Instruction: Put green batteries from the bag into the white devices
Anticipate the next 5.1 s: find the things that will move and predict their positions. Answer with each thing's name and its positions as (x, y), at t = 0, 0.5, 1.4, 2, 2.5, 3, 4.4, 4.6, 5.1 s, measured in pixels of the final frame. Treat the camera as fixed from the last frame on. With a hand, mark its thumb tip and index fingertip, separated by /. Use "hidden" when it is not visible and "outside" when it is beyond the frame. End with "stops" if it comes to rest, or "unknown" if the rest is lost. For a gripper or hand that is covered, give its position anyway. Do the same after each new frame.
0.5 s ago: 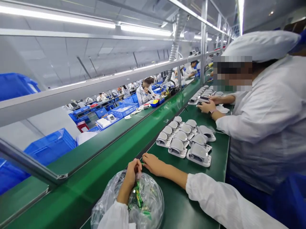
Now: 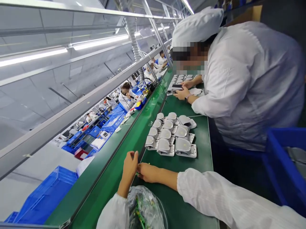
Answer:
white device with grey cuff: (151, 142) (140, 147) (131, 174) (133, 173) stops
left hand: (138, 152)/(136, 154) (142, 148)/(136, 149) (136, 176)/(128, 169) (138, 175)/(131, 164) stops

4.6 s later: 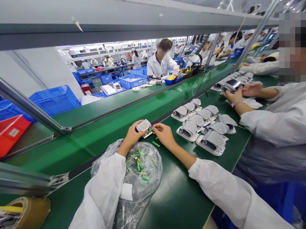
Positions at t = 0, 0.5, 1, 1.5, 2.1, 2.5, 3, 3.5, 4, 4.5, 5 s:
green battery: (156, 144) (156, 144) (155, 143) (151, 131) (150, 132) (151, 132) (152, 132) (152, 131) (151, 134) (152, 133) (154, 131)
right hand: (153, 128)/(153, 128) (148, 134)/(148, 133) (152, 144)/(148, 142) (154, 132)/(151, 131) (151, 133)/(148, 132) (152, 133)/(147, 132) (158, 140)/(155, 136) (151, 131)/(152, 130) (147, 138)/(149, 132) (149, 136)/(149, 132) (155, 127)/(153, 130)

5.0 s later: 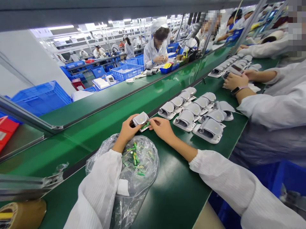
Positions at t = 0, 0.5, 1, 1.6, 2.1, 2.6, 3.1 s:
white device with grey cuff: (141, 120) (140, 123) (141, 122) (143, 121) (145, 121) (144, 121) (138, 112)
left hand: (142, 124)/(140, 115) (141, 127)/(140, 117) (142, 126)/(141, 117) (144, 126)/(142, 116) (146, 129)/(144, 116) (146, 131)/(143, 116) (136, 117)/(133, 114)
right hand: (149, 120)/(148, 123) (151, 119)/(151, 122) (149, 119)/(151, 122) (145, 127)/(146, 129) (146, 128)/(153, 120) (147, 128)/(153, 120) (143, 117)/(143, 115)

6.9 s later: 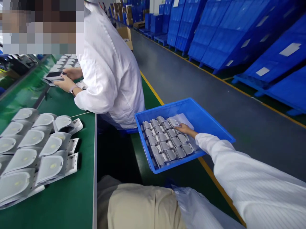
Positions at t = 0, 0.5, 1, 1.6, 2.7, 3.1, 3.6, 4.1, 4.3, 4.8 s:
white device with grey cuff: (7, 146) (7, 146) (7, 146) (7, 146) outside outside outside outside outside outside

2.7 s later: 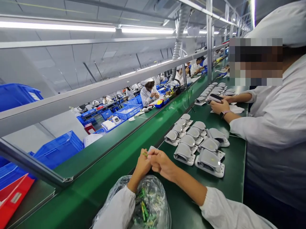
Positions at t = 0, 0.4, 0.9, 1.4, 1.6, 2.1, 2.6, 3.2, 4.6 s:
white device with grey cuff: (153, 153) (151, 158) (152, 159) (145, 155) (145, 155) (147, 156) (148, 157) (149, 157) (143, 153)
green battery: (145, 153) (153, 147) (157, 144) (161, 153) (154, 153) (154, 154) (155, 155) hidden (150, 156)
left hand: (155, 159)/(149, 156) (155, 167)/(147, 161) (157, 169)/(146, 155) (149, 158)/(141, 151) (150, 158)/(142, 151) (152, 159)/(144, 152) (153, 160)/(145, 152) (153, 159)/(147, 153) (144, 152)/(144, 152)
right hand: (147, 158)/(150, 158) (154, 147)/(154, 146) (158, 147)/(162, 147) (154, 150)/(155, 148) (152, 154)/(153, 154) (153, 154)/(152, 155) (154, 154)/(155, 156) (156, 159)/(159, 162) (156, 164)/(152, 156)

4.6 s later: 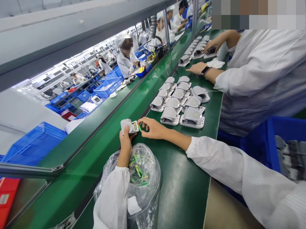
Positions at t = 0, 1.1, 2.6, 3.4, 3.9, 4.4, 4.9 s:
white device with grey cuff: (128, 127) (133, 127) (133, 128) (134, 129) (137, 124) (141, 122) (141, 121)
green battery: (135, 127) hidden hidden (142, 130) (144, 125) hidden hidden
green battery: (141, 125) (143, 126) (140, 131) (142, 127) (145, 123) hidden hidden
left hand: (128, 124)/(129, 125) (133, 126)/(131, 125) (133, 127)/(131, 126) (133, 128)/(133, 126) (133, 128)/(132, 123) (136, 129)/(137, 128) (136, 128)/(134, 130)
right hand: (143, 132)/(137, 126) (140, 127)/(138, 125) (138, 137)/(138, 134) (138, 136)/(140, 126) (139, 128)/(141, 124) (143, 126)/(141, 127) (145, 116)/(140, 124)

